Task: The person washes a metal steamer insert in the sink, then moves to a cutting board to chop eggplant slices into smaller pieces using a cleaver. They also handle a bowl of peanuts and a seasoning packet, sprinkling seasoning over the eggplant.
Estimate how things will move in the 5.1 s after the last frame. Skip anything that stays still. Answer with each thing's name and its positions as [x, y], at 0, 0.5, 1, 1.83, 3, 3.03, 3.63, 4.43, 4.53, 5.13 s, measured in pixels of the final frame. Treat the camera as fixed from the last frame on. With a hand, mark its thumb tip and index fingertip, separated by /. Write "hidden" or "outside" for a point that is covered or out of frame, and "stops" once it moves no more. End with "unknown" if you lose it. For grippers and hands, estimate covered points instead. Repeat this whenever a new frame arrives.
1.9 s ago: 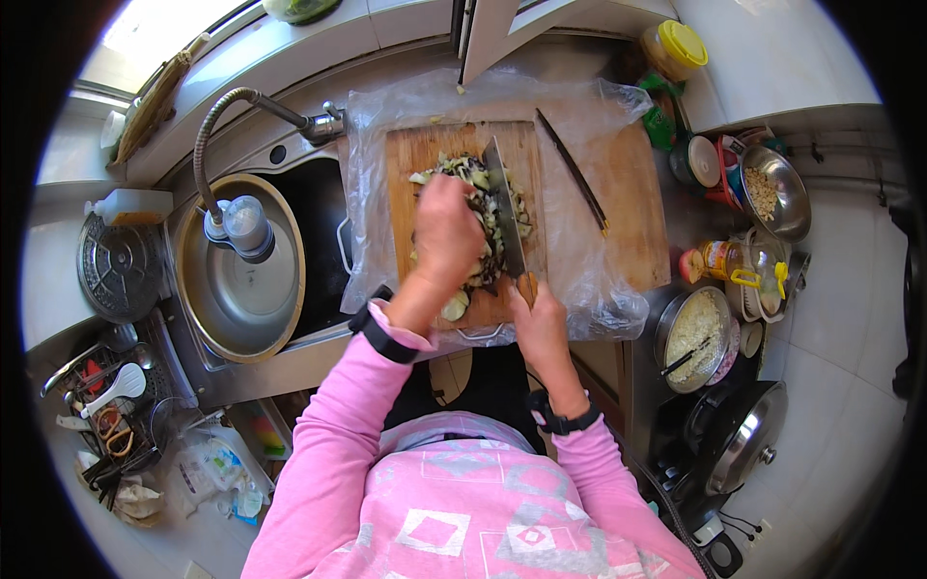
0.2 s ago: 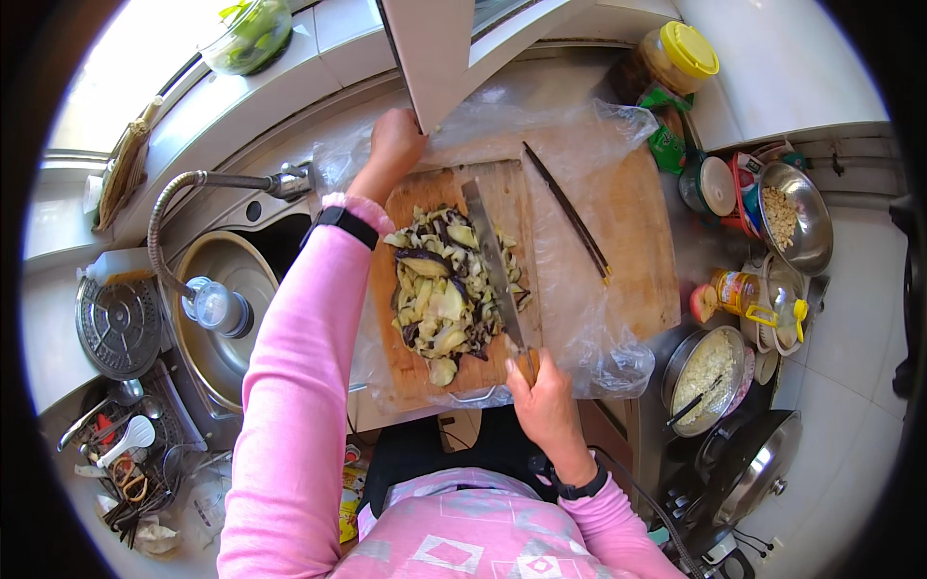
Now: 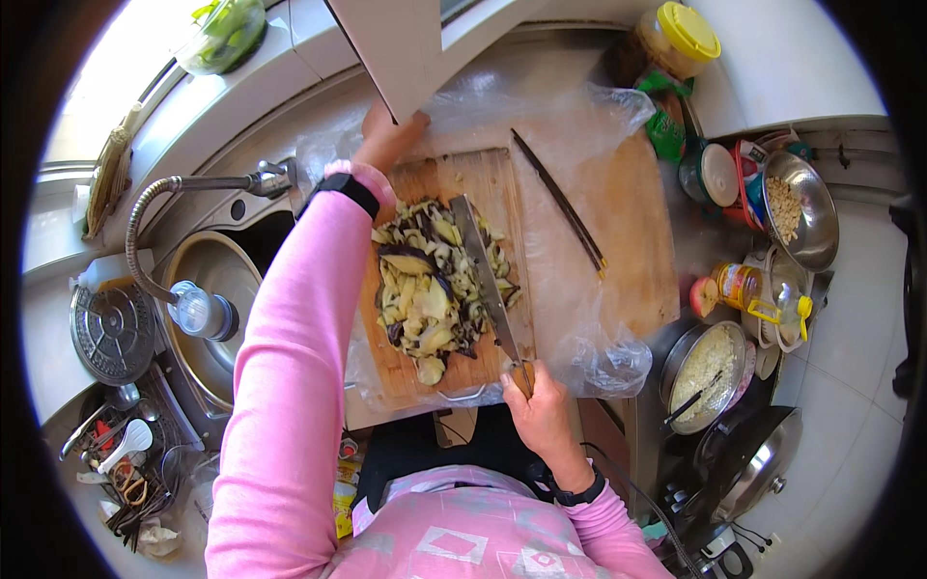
cleaver with wooden handle: [487, 287] [447, 288] [443, 277] [446, 275] [465, 266] [463, 264] [434, 292] [509, 279] [536, 284] [468, 262]
left hand: [417, 115]/[417, 98] [380, 195]/[371, 196] [430, 300]/[427, 297] [409, 355]/[408, 343] [433, 274]/[429, 266] [426, 277]/[423, 270] [394, 334]/[385, 323] [411, 302]/[402, 280] [415, 299]/[405, 277] [411, 297]/[416, 278]
right hand: [502, 376]/[519, 374] [471, 369]/[495, 366] [460, 357]/[484, 356] [484, 342]/[510, 334] [493, 341]/[515, 336] [491, 342]/[513, 336] [464, 368]/[488, 361] [507, 365]/[525, 364] [527, 365]/[541, 366] [469, 344]/[494, 343]

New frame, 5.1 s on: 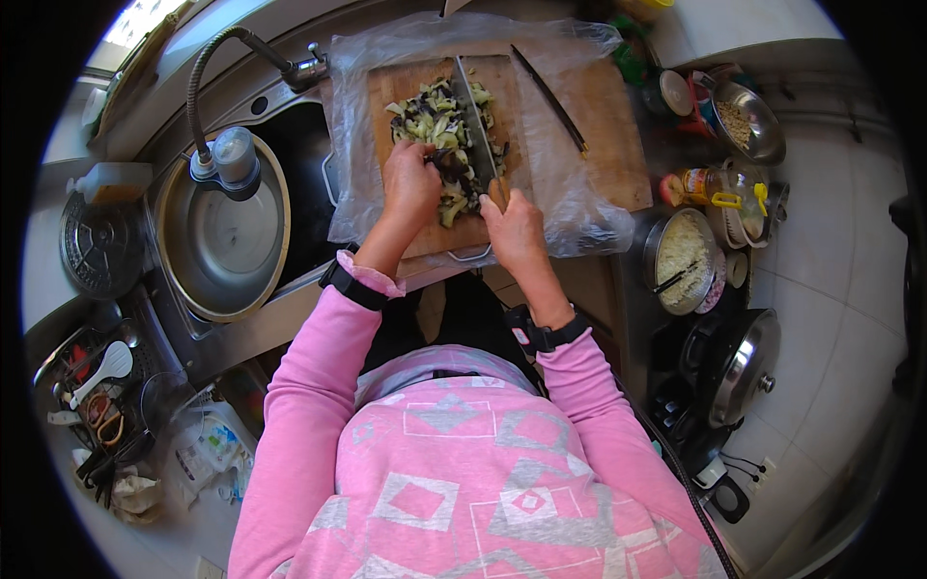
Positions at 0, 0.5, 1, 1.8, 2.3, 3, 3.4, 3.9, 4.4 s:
cleaver with wooden handle: [479, 130] [456, 137] [453, 143] [501, 104] [482, 136] [449, 144] [453, 151] [497, 147] [463, 132]
left hand: [427, 162]/[431, 148] [406, 178]/[412, 166] [393, 194]/[398, 181] [416, 127]/[409, 121] [463, 182]/[463, 156] [400, 212]/[400, 202] [401, 219]/[393, 200] [444, 172]/[435, 147] [427, 181]/[433, 156]
right hand: [480, 199]/[499, 204] [471, 208]/[492, 209] [468, 218]/[490, 218] [517, 164]/[532, 166] [503, 208]/[518, 207] [467, 213]/[486, 216] [472, 223]/[489, 223] [493, 223]/[502, 231] [473, 206]/[491, 210]

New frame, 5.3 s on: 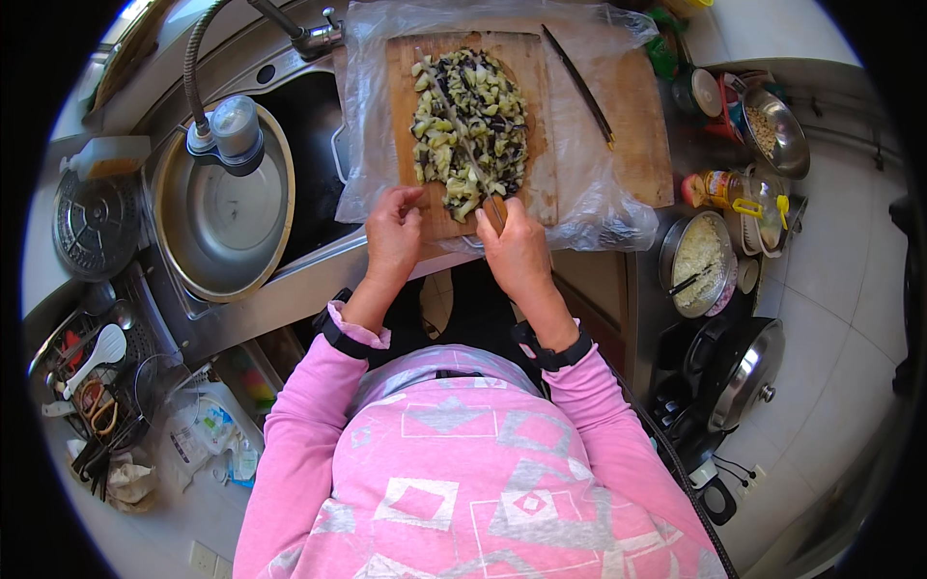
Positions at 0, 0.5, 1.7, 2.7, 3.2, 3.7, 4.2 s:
cleaver with wooden handle: [461, 142] [530, 85] [463, 134] [529, 146] [502, 126] [480, 128] [514, 123]
left hand: [415, 211]/[420, 195] [467, 201]/[445, 181] [401, 167]/[398, 145] [395, 142]/[398, 133] [423, 145]/[418, 129] [413, 150]/[405, 123] [452, 152]/[452, 122]
right hand: [477, 214]/[499, 214] [539, 157]/[558, 162] [475, 216]/[495, 216] [536, 224]/[541, 233] [511, 205]/[524, 208] [496, 211]/[511, 210] [513, 209]/[527, 209]

